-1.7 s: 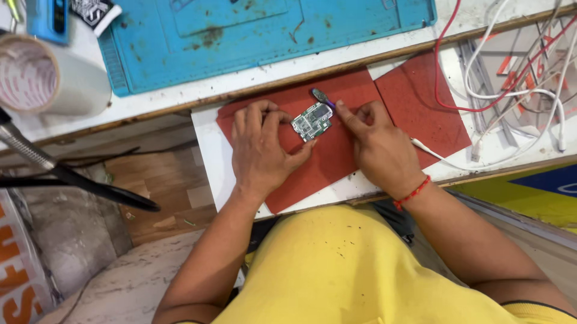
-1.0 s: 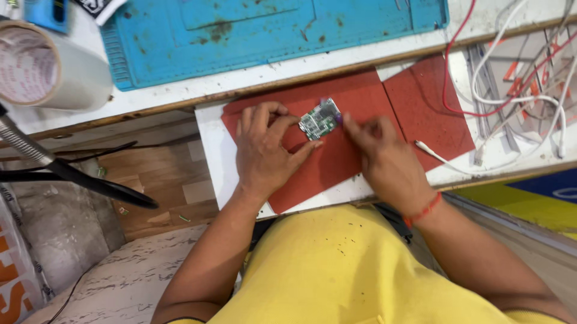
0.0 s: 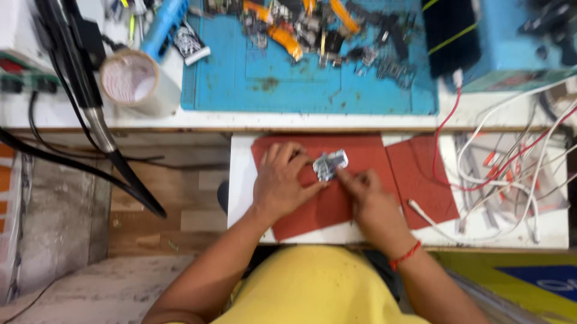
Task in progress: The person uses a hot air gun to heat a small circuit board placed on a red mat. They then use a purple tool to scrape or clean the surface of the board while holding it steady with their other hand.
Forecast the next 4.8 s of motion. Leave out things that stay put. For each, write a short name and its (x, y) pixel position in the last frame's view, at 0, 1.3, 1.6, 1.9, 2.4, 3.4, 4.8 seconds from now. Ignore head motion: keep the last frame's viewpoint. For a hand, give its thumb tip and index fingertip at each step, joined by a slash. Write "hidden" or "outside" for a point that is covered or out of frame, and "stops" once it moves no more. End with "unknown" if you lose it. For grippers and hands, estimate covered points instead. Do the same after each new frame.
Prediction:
purple cleaning brush: (334, 168) (331, 173) (333, 168) (333, 170) (344, 177) (332, 183) (334, 169)
right hand: (357, 196)/(338, 169) (358, 198)/(334, 171) (356, 191)/(340, 165) (360, 195)/(339, 169) (369, 209)/(348, 177) (359, 215)/(339, 184) (358, 196)/(336, 173)

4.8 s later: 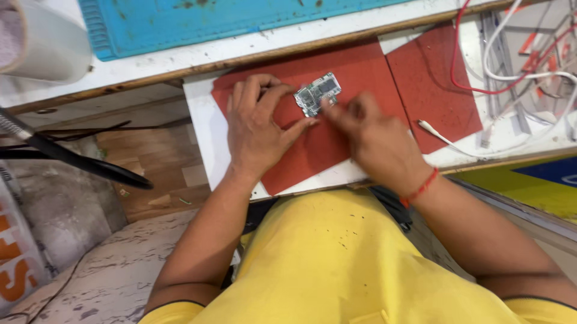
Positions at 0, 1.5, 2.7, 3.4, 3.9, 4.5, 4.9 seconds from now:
purple cleaning brush: (322, 101) (323, 96) (331, 92) (329, 111) (319, 108) (330, 101) (334, 111)
right hand: (358, 129)/(326, 105) (362, 125)/(330, 97) (364, 128)/(337, 95) (371, 146)/(339, 112) (354, 143)/(325, 110) (363, 128)/(333, 101) (371, 149)/(340, 112)

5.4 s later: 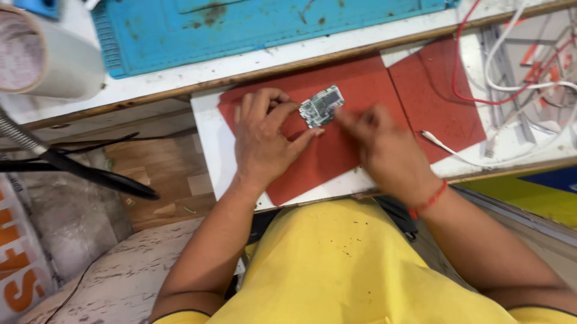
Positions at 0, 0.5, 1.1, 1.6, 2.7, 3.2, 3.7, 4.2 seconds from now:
purple cleaning brush: (332, 111) (342, 89) (326, 121) (321, 120) (322, 123) (320, 119) (318, 121) (323, 122)
right hand: (366, 138)/(335, 109) (369, 122)/(350, 90) (366, 148)/(331, 123) (364, 146)/(329, 120) stops

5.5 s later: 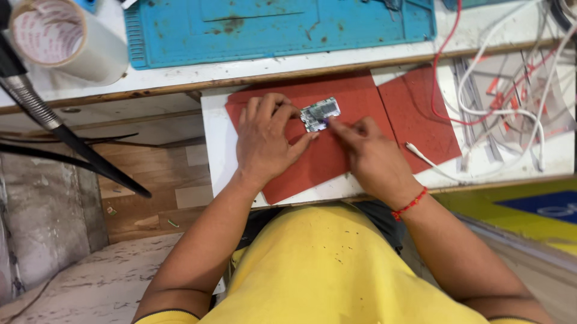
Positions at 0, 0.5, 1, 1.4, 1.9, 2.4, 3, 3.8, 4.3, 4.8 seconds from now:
purple cleaning brush: (325, 120) hidden hidden hidden hidden (385, 112) (342, 125) (339, 113) (337, 123) (335, 129)
small green circuit board: (319, 114) (318, 113) (318, 113) (318, 113) (318, 113) (318, 113) (326, 119) (328, 116) (330, 119) (329, 121)
left hand: (312, 135)/(296, 114) (498, 320)/(509, 260) (165, 70)/(134, 47) (148, 88)/(123, 71) (369, 201)/(366, 171) (313, 135)/(303, 117) (325, 139)/(313, 110) (326, 137)/(310, 108) (320, 140)/(308, 115) (320, 139)/(308, 114)
right hand: (353, 149)/(332, 121) (380, 143)/(387, 117) (394, 100)/(400, 80) (406, 125)/(411, 111) (396, 146)/(397, 137) (399, 144)/(399, 122) (368, 153)/(347, 117) (364, 150)/(343, 122) (364, 153)/(343, 123) (360, 154)/(338, 126)

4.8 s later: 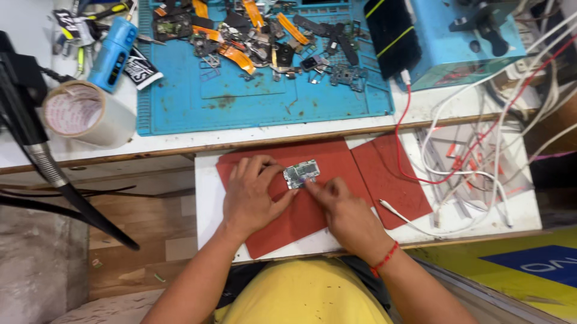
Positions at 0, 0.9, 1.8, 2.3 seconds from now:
purple cleaning brush: (305, 182) (314, 161) (311, 171) (316, 162)
left hand: (291, 192)/(279, 169) (295, 192)/(283, 166) (295, 194)/(282, 169) (299, 200)/(281, 176)
right hand: (328, 204)/(308, 180) (341, 200)/(318, 173) (338, 199)/(320, 172) (335, 196)/(318, 169)

